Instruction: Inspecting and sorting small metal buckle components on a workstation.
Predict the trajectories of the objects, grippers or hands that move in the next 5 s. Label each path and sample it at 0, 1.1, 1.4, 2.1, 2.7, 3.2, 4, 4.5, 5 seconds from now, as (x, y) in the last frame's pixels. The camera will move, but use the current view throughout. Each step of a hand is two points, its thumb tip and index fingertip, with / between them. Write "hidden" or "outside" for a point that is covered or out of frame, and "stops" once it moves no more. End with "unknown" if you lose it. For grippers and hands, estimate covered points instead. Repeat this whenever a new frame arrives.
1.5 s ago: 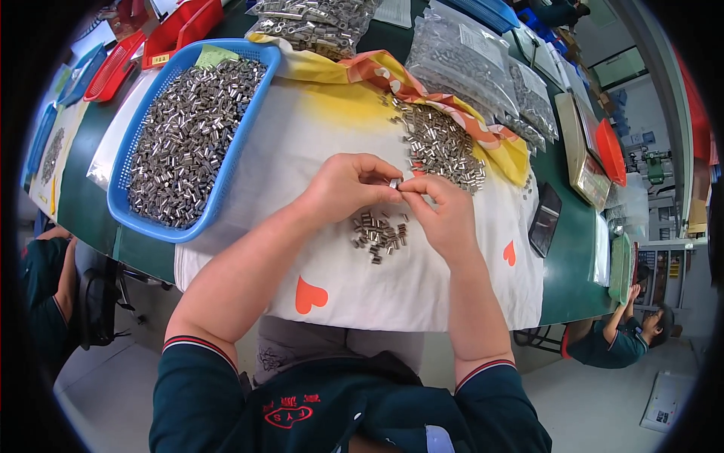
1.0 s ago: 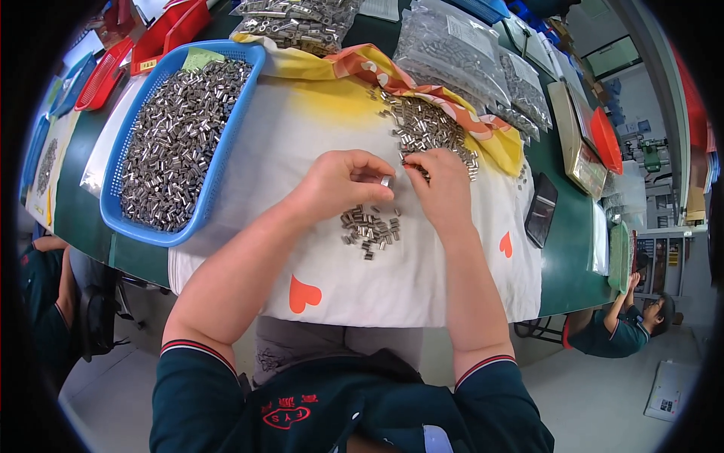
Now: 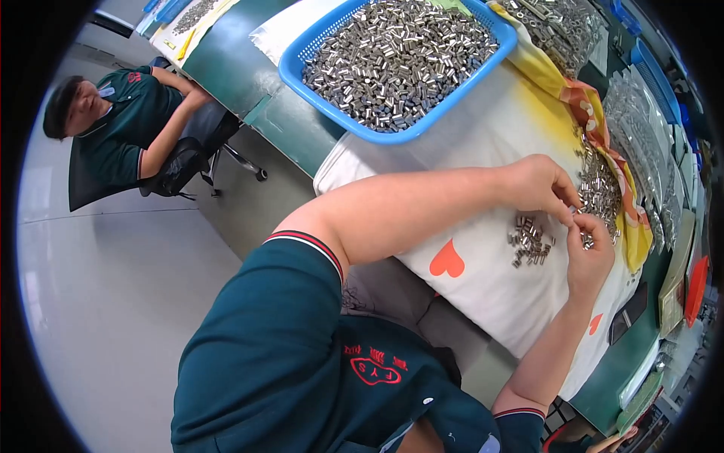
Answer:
small silver metal buckle sleeve: (574, 212) (578, 215) (556, 207) (553, 209) (557, 211) (559, 208) (555, 212) (559, 208) (558, 207)
left hand: (568, 225)/(571, 209) (569, 227)/(578, 209) (552, 220)/(560, 203) (548, 219)/(555, 204) (552, 222)/(561, 206) (551, 215)/(560, 201) stops
right hand: (572, 223)/(576, 220) (575, 227)/(579, 223) (563, 220)/(569, 218) (560, 220)/(562, 216) (577, 208)/(577, 202) (566, 223)/(570, 217) (571, 218)/(575, 215) (569, 221)/(572, 219) (563, 221)/(567, 216)

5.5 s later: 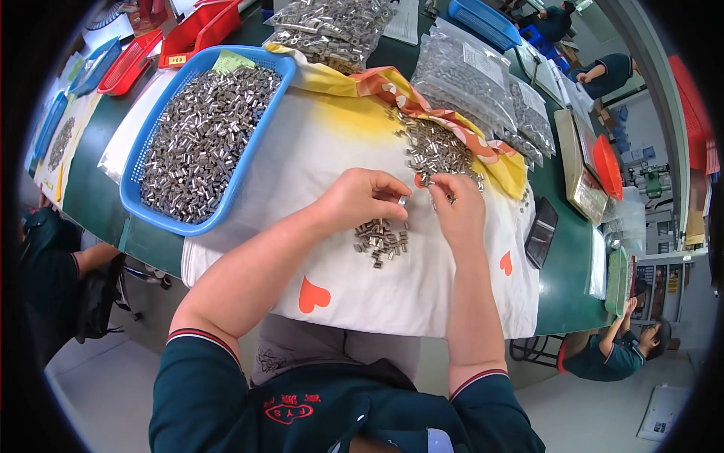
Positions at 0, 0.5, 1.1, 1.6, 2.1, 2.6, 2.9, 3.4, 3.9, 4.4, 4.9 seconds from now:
small silver metal buckle sleeve: (402, 202) (402, 195) (400, 193) (398, 203) (400, 201) (397, 199) (401, 205) (420, 200) (418, 191) (420, 194) (423, 186)
left hand: (402, 214)/(404, 196) (399, 205)/(404, 188) (399, 203)/(402, 187) (395, 213)/(399, 198) (397, 211)/(401, 194) (397, 210)/(398, 193) (399, 216)/(401, 198) (415, 216)/(416, 193) (413, 209)/(415, 186) (411, 210)/(414, 190) (416, 202)/(418, 186)
right hand: (430, 191)/(430, 184) (418, 198)/(419, 192) (410, 204)/(413, 197) (436, 205)/(438, 198) (422, 207)/(424, 204) (410, 208)/(411, 202) (427, 207)/(427, 198) (447, 205)/(447, 201) (428, 201)/(427, 196) stops

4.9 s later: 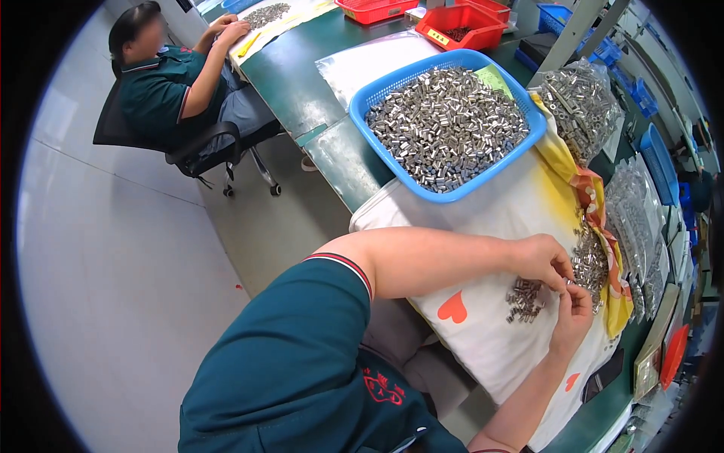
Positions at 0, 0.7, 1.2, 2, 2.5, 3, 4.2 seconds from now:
small silver metal buckle sleeve: (568, 282) (565, 291) (544, 289) stops
left hand: (559, 291)/(565, 280) (556, 300)/(565, 286) (537, 296)/(549, 286) (542, 288)/(554, 275) (544, 291)/(552, 276) stops

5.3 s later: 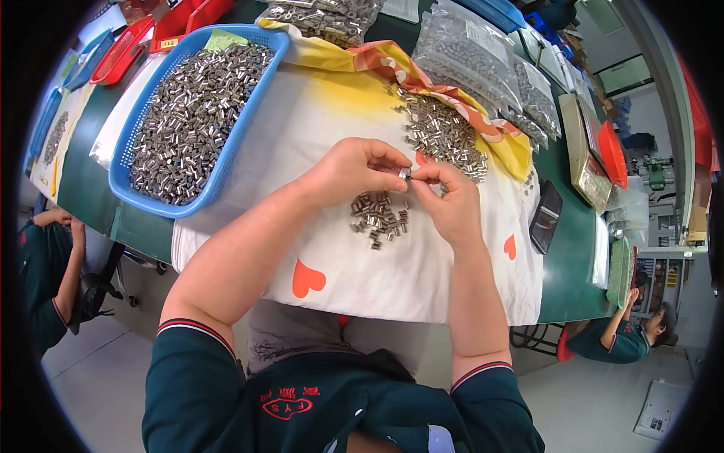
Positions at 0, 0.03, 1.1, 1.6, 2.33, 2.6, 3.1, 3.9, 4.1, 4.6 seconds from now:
small silver metal buckle sleeve: (405, 173) (406, 173) (405, 177) (420, 174) (421, 167) (422, 168) (420, 167) (414, 179) stops
left hand: (401, 183)/(404, 167) (401, 183)/(405, 167) (400, 189)/(404, 172) (414, 189)/(416, 170) (413, 183)/(419, 163) (414, 186)/(419, 165) (415, 185)/(418, 165) (403, 195)/(410, 180) (405, 191)/(411, 175) (413, 198)/(418, 180)
right hand: (417, 183)/(417, 176) (417, 184)/(417, 177) (446, 172)/(447, 167) (445, 176)/(446, 171) (429, 177)/(427, 172) (427, 179)/(427, 174) (429, 177)/(427, 171) (416, 187)/(420, 179) (420, 181)/(423, 175) (452, 173)/(453, 165)

